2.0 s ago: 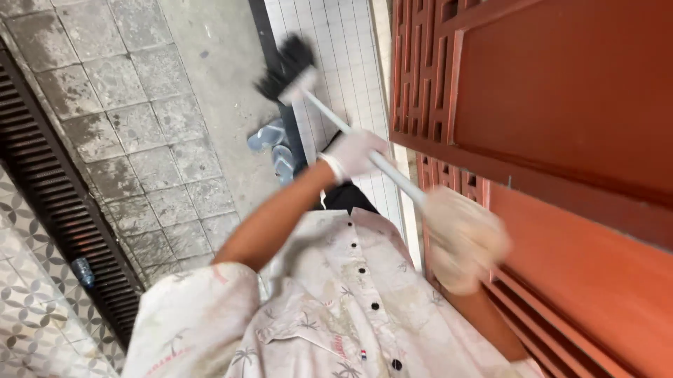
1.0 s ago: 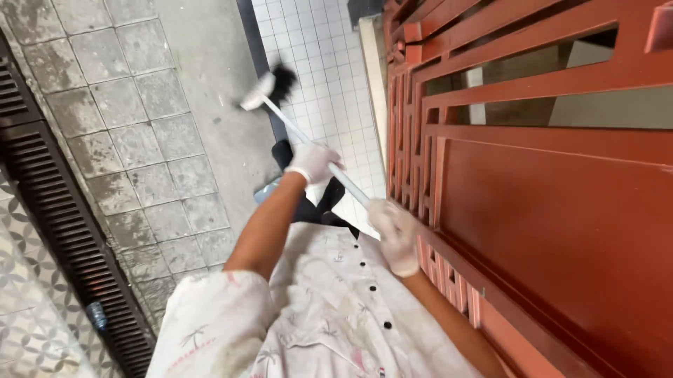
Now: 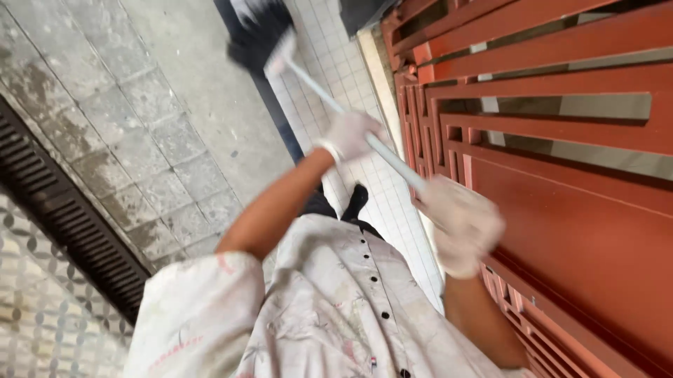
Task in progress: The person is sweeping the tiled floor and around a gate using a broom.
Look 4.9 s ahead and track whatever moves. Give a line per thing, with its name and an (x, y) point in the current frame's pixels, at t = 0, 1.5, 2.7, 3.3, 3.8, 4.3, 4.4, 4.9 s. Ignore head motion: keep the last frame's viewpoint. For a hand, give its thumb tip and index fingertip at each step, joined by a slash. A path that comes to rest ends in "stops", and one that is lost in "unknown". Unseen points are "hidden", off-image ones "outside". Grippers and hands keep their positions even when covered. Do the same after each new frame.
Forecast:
broom with black bristles and grey handle: (334, 107) outside outside outside (395, 118) outside outside outside
left hand: (389, 151)/(374, 146) outside outside (419, 72)/(407, 68) (404, 137)/(396, 137) outside outside outside
right hand: (426, 207)/(423, 203) outside outside outside (451, 162)/(443, 163) outside outside outside

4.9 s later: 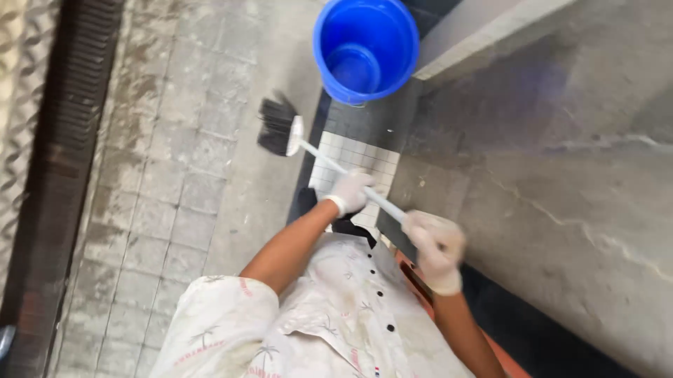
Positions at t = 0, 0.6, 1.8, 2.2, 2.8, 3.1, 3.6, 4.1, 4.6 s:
broom with black bristles and grey handle: (342, 171) (356, 162) hidden (464, 155) outside outside outside outside outside
blue plastic bucket: (365, 50) (365, 50) (372, 32) (368, 61) (293, 44) (236, 61) (252, 43) (285, 22) (263, 16)
left hand: (388, 194)/(379, 193) (392, 170)/(393, 170) (351, 74)/(340, 84) (343, 101)/(332, 109) (283, 100)/(276, 104) (249, 119)/(243, 126) (267, 114)/(258, 122) (292, 94)/(279, 93) (282, 98)/(272, 98)
right hand: (422, 230)/(424, 238) (438, 185)/(443, 195) unknown

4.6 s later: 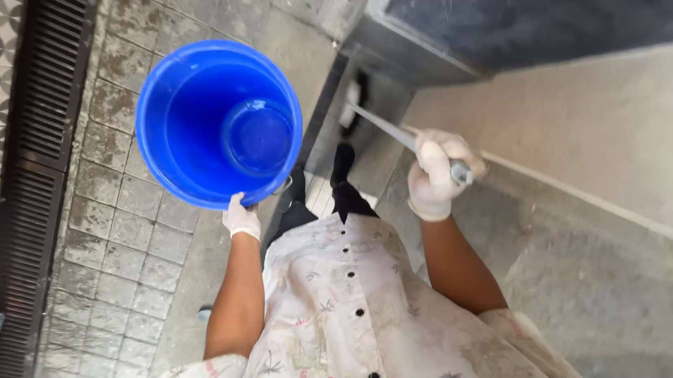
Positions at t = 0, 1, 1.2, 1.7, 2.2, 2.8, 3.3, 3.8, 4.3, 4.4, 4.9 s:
broom with black bristles and grey handle: (389, 128) (338, 251) (391, 318) (433, 276) (433, 247) (417, 261) (388, 292) (342, 345) outside outside outside
blue plastic bucket: (219, 126) (219, 133) (253, 134) (350, 106) (371, 113) (350, 128) (365, 168) stops
left hand: (240, 192)/(232, 188) (215, 198)/(210, 194) (238, 192)/(233, 189) (309, 142)/(305, 137) (323, 142)/(321, 135) (321, 146)/(319, 149) (378, 283)/(378, 280) (349, 345)/(338, 335) (315, 363)/(311, 354) outside outside
right hand: (430, 144)/(446, 161) (367, 312)/(364, 313) outside (452, 348)/(441, 357) (445, 336)/(428, 346) (417, 343)/(408, 353) (369, 365)/(375, 371) outside outside outside outside

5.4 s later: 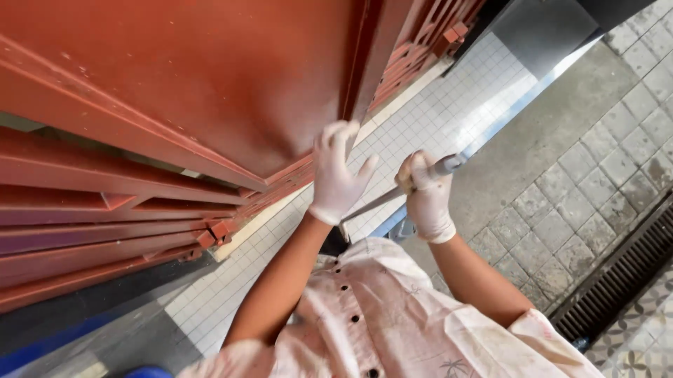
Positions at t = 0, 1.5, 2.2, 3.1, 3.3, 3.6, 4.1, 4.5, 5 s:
broom with black bristles and grey handle: (389, 196) (430, 116) (413, 163) (377, 138) (309, 134) (193, 76) outside outside outside
red metal gate leaf with sliding bolt: (179, 116) (264, 116) (346, 317) (371, 325) stops
left hand: (379, 157)/(362, 126) (420, 121)/(390, 134) (441, 268)/(423, 305) (377, 147)/(340, 160) (304, 118)/(292, 125) (197, 44)/(214, 66) outside outside outside
right hand: (414, 155)/(408, 175) (405, 99)/(394, 97) (390, 170)/(381, 177) (344, 144)/(336, 146) (304, 135)/(268, 109) (301, 65)/(285, 51) (310, 71)/(309, 76) outside outside

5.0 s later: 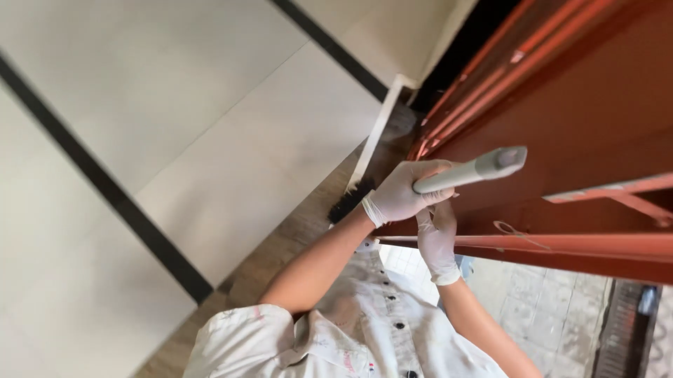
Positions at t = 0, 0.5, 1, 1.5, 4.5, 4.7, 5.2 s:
broom with black bristles and grey handle: (415, 188) (469, 187) (533, 219) (615, 250) hidden outside outside
red metal gate leaf: (568, 136) (568, 136) (568, 136) (568, 136) hidden outside outside
left hand: (455, 193)/(465, 173) (512, 207)/(533, 193) (567, 240)/(559, 230) (652, 247)/(632, 218) unknown
right hand: (419, 202)/(427, 185) (432, 210)/(433, 208) (463, 232)/(478, 215) outside outside outside outside

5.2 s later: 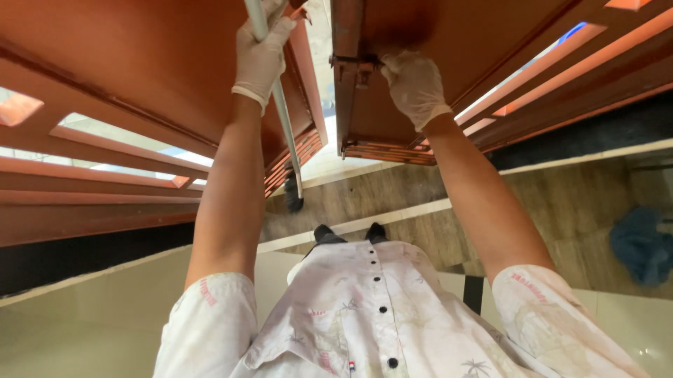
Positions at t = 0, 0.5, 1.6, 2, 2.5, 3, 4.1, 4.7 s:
broom with black bristles and grey handle: (271, 68) (295, 102) (308, 158) (310, 162) (308, 173) (307, 190) (304, 237) (468, 344)
red metal gate leaf with sliding bolt: (473, 63) (478, 83) (479, 100) (479, 93) (482, 101) (472, 110) (441, 137) (441, 137)
red metal gate leaf: (137, 94) (146, 118) (179, 146) (179, 144) (181, 141) (179, 148) (263, 170) (263, 170)
left hand: (287, 11)/outside (324, 65)/(312, 45) (339, 132)/(329, 118) (340, 142)/(329, 130) (340, 153)/(327, 140) (338, 173)/(325, 160) (281, 208)/(279, 202) (494, 360)/(479, 358)
right hand: (382, 66)/(383, 59) (388, 101)/(388, 90) (415, 150)/(415, 140) (415, 150)/(416, 139) (416, 150)/(414, 139) (415, 151)/(412, 140) (436, 188)/(455, 155) outside/(505, 369)

